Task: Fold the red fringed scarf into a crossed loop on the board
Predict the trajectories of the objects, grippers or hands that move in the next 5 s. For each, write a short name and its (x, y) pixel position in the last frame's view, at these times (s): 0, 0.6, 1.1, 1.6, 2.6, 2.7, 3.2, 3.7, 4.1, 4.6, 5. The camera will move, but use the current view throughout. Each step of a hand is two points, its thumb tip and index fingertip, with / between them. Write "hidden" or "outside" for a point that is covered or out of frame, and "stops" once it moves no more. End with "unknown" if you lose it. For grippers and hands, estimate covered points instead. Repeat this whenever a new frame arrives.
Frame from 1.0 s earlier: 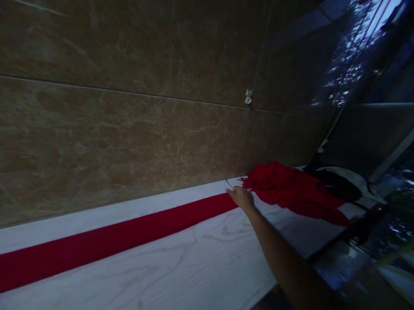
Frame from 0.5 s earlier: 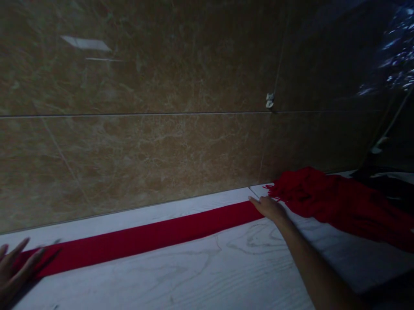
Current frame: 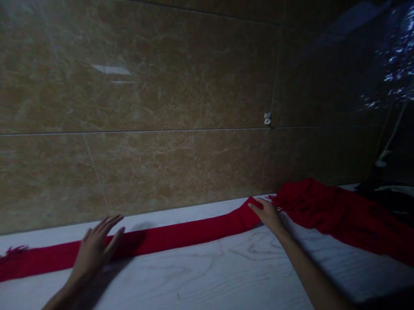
red fringed scarf: (139, 242) (132, 243) (150, 241) (152, 239) (154, 239) (155, 239) (162, 236) (157, 238) (179, 229) (189, 227) (190, 227)
left hand: (121, 230)/(125, 219) (173, 224)/(178, 225) (203, 216)/(196, 229) (212, 224)/(212, 227) (161, 281)/(161, 269) (163, 277)/(164, 268) (177, 263)/(179, 251) (200, 256)/(194, 235) (220, 240)/(215, 224) (130, 233)/(135, 227) (89, 244)/(71, 266)
right hand: (248, 203)/(247, 204) (171, 269)/(168, 263) (206, 211)/(206, 221) (211, 206)/(206, 216) (197, 215)/(200, 213) (196, 218)/(200, 223) (203, 214)/(204, 211) (197, 227)/(195, 219) (218, 221)/(214, 214) (220, 220)/(217, 212) (220, 217)/(217, 211)

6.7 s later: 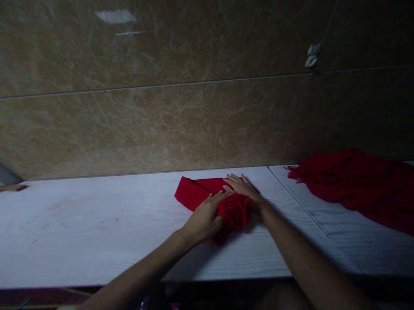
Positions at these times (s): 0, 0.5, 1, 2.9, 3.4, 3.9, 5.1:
red fringed scarf: (204, 194) (210, 209) (219, 214) (215, 214) (215, 216) (218, 219) (219, 220)
left hand: (222, 220)/(238, 196) (248, 278)/(253, 227) (197, 168)/(198, 178) (201, 181)/(188, 188) (201, 182)/(188, 188) (202, 183)/(189, 189) (195, 172)/(191, 181)
right hand: (225, 187)/(222, 180) (225, 186)/(223, 180) (225, 187)/(221, 181) (226, 235)/(229, 241) (274, 269)/(268, 261) unknown

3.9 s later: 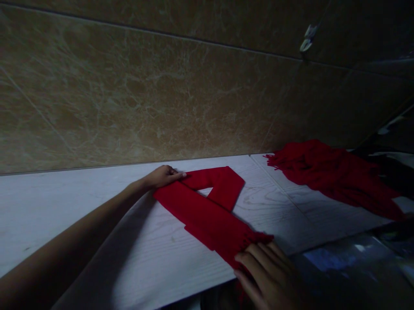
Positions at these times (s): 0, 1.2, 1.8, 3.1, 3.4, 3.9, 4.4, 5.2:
left hand: (187, 177)/(171, 185) (179, 164)/(172, 175) (189, 173)/(177, 183) (185, 175)/(183, 176) (188, 190)/(193, 176) (165, 167)/(161, 170) (168, 175)/(166, 178) (160, 171)/(163, 178)

